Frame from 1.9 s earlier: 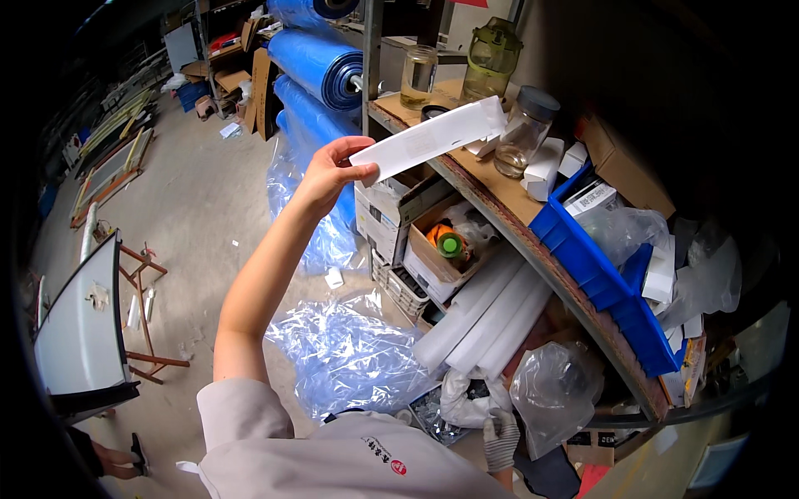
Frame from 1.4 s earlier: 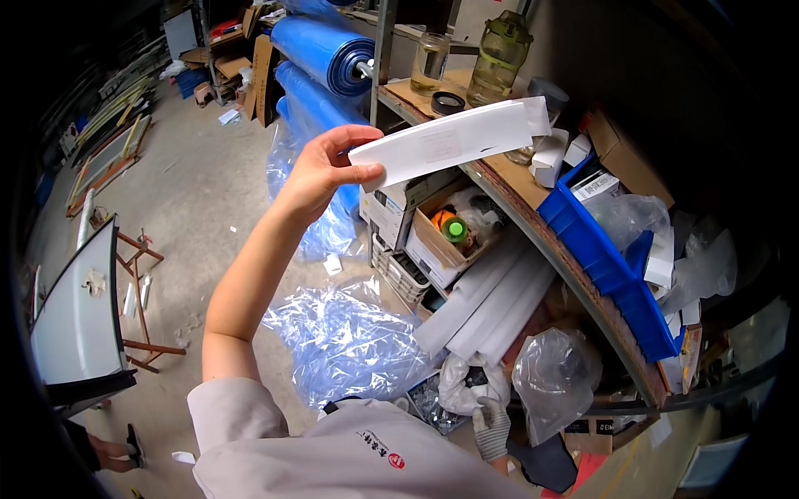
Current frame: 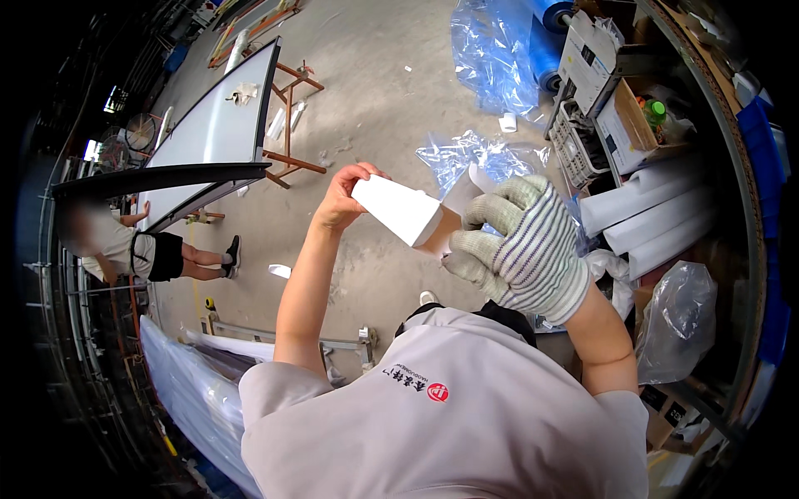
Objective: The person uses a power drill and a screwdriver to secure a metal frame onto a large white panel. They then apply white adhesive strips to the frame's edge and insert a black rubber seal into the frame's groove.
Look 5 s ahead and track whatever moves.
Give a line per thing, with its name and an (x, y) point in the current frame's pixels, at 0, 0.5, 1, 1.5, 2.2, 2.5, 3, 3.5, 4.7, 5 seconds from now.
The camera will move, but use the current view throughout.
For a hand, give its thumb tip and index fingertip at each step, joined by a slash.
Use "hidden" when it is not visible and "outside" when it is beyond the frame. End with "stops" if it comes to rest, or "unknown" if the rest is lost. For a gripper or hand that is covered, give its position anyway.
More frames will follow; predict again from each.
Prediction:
long white cardboard box: (406, 212) (314, 273) (254, 279) (235, 237) (235, 250) (236, 280) (276, 300) (232, 262) (360, 231) (360, 231)
bunch of white-backed adhesive strips: hidden hidden hidden hidden (266, 222) (257, 227) (253, 236) (223, 259) (175, 244) (178, 235)
left hand: (368, 211)/(365, 180) (291, 281)/(294, 259) (231, 303)/(225, 285) (215, 235)/(206, 204) (190, 258)/(197, 251) (203, 291)/(214, 282) (249, 317)/(260, 309) (230, 269)/(236, 259) (170, 243)/(175, 236) (171, 233)/(179, 225)
right hand: (453, 265)/(460, 239) (338, 271)/(343, 264) (290, 250)/(296, 252) (290, 227)/(278, 244) (267, 212)/(269, 219) (267, 212)/(269, 217) (254, 220)/(259, 226) (221, 251)/(228, 252) (177, 242)/(180, 231) (183, 235)/(181, 229)

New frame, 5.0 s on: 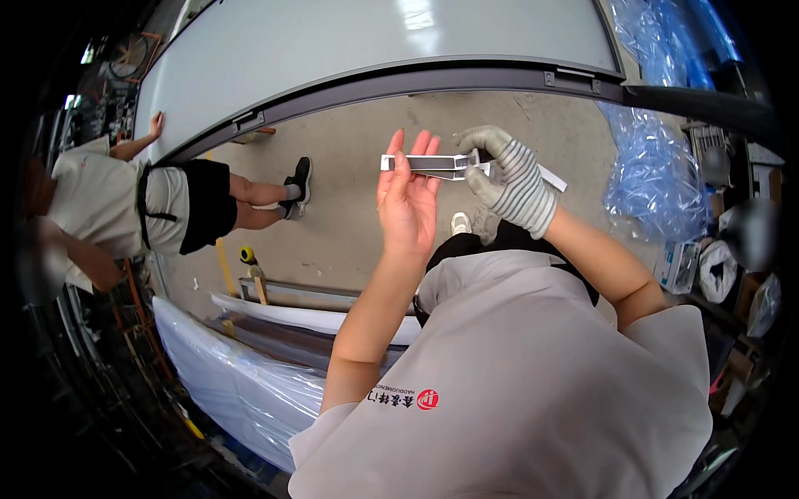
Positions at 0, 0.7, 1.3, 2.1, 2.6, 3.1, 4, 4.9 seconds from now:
bunch of white-backed adhesive strips: (431, 165) (496, 197) (547, 195) (547, 189) (528, 197) (523, 200) (520, 174) (508, 188)
left hand: (398, 155)/(402, 133) (507, 207)/(503, 186) (558, 177)/(560, 181) (558, 177)/(557, 173) (541, 188)/(543, 187) (536, 192)/(539, 191) (531, 163)/(531, 161) (516, 169)/(516, 169)
right hand: (468, 167)/(464, 149) (515, 190)/(513, 177) (561, 165)/(566, 143) (585, 161)/(582, 148) (597, 109)/(596, 96) (596, 108)/(592, 96) (544, 162)/(538, 147) (551, 97)/(548, 89)

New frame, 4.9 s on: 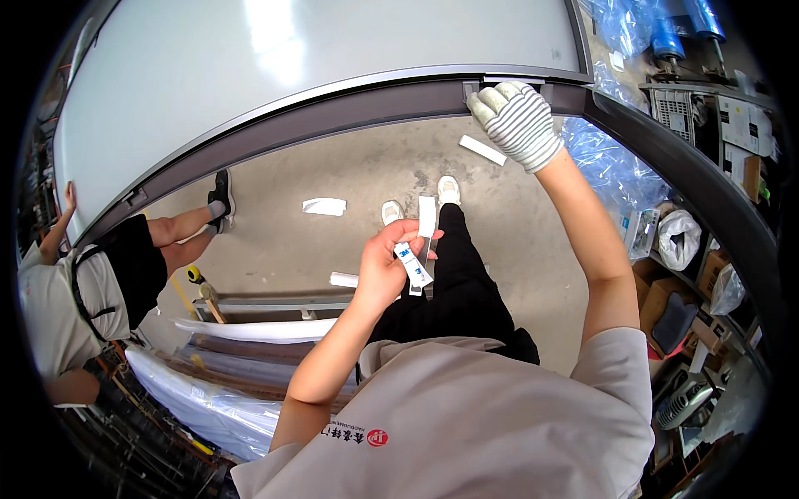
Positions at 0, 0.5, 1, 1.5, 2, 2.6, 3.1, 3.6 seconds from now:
bunch of white-backed adhesive strips: (416, 262) (408, 258) (403, 263) (398, 257) (398, 253) (414, 222) (414, 209) (448, 141)
long dark gray cover strip: hidden hidden hidden hidden hidden hidden (489, 205) (489, 100)
left hand: (425, 236)/(428, 229) (416, 235)/(421, 228) (411, 240)/(415, 234) (404, 234)/(411, 227) (403, 232)/(411, 226) (420, 215)/(425, 206) (425, 200)/(424, 188) (458, 113)/(456, 73)
right hand: (480, 112)/(476, 100) (480, 111)/(475, 102) (482, 110)/(483, 107) (480, 109)/(483, 103) (474, 150)/(479, 104) (439, 235)/(440, 220) (517, 210)/(537, 198) (527, 117)/(535, 109)

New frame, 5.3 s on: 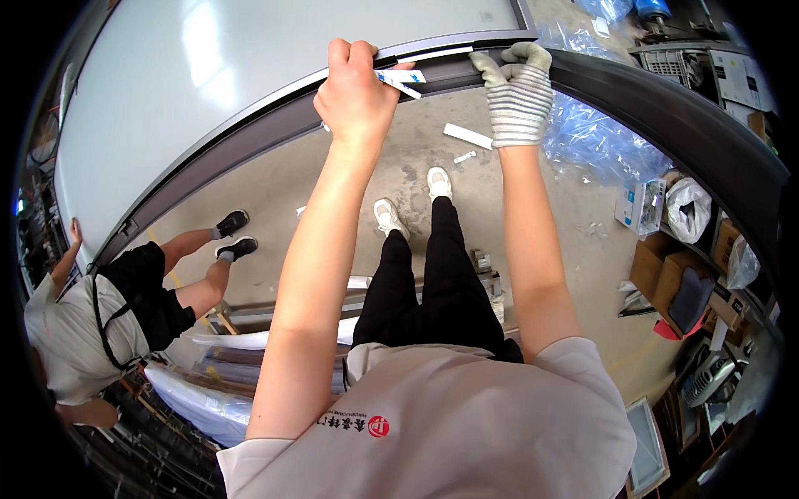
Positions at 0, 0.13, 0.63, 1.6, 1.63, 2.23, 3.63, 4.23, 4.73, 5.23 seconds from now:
bunch of white-backed adhesive strips: (399, 80) (398, 79) (116, 388) (254, 489) (253, 487) (149, 375) (163, 292) (170, 291) (173, 292) (161, 280)
left hand: (407, 62)/(371, 58) (408, 62)/(371, 60) (122, 429)/(106, 400) (277, 491)/(279, 494) (276, 490)/(278, 493) (139, 368)/(133, 353) (161, 284)/(168, 280) (168, 282)/(175, 281) (172, 283)/(178, 281) (156, 273)/(161, 262)
right hand: (476, 54)/(515, 52) (501, 65)/(507, 57) (454, 118)/(458, 87) (264, 316)/(257, 312) (261, 320)/(254, 316) (191, 332)/(187, 323) (146, 241)/(141, 237) (150, 229)/(147, 223) (150, 228)/(144, 223) (154, 266)/(143, 257)

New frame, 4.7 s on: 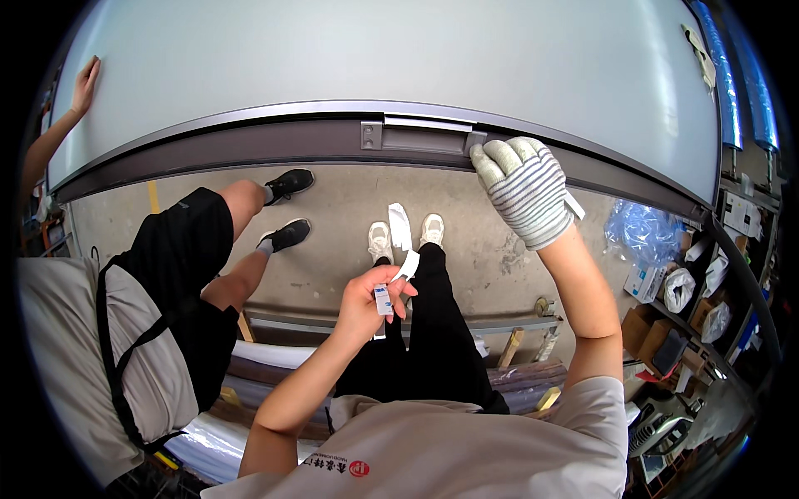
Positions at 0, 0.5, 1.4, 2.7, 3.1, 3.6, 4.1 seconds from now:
bunch of white-backed adhesive strips: (386, 294) (393, 267) (374, 297) (372, 289) (355, 268) (390, 268) (408, 278)
left hand: (402, 278)/(410, 277) (402, 251)/(400, 232) (362, 286)/(362, 240) (358, 282)/(368, 250) (353, 247)/(367, 240) (385, 239)/(397, 237) (405, 248)/(419, 251)
right hand: (486, 169)/(481, 153) (449, 240)/(445, 213) (399, 161)/(379, 147) (400, 165)/(379, 142) (389, 218)/(384, 189) (407, 268)/(394, 249) (422, 271)/(425, 259)

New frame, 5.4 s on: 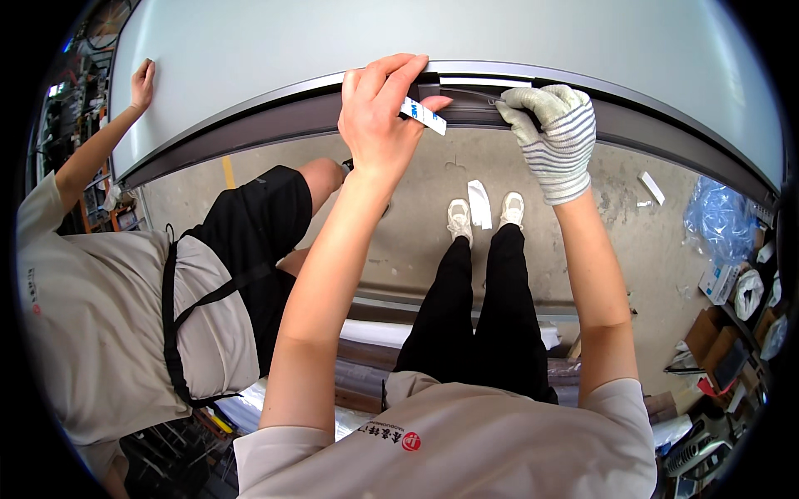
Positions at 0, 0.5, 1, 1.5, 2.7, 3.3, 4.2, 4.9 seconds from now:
bunch of white-backed adhesive strips: (423, 116) (423, 110) (428, 111) (452, 102) (494, 116) (510, 115) (509, 111) (498, 120)
long dark gray cover strip: (472, 95) (477, 92) (478, 93) (485, 96) (513, 96) (523, 96) (517, 94) (506, 95)
left hand: (444, 101)/(425, 63) (444, 95)/(423, 65) (446, 92)/(424, 68) (476, 94)/(425, 71) (499, 93)/(506, 67) (508, 95)/(516, 69) (511, 93)/(508, 69) (501, 108)/(503, 82)
right hand: (503, 105)/(515, 108) (506, 105)/(517, 105) (506, 107)/(516, 108) (498, 97)/(521, 104) (548, 103)/(550, 74) (555, 101)/(548, 71) (548, 101)/(545, 72) (523, 111)/(531, 101)

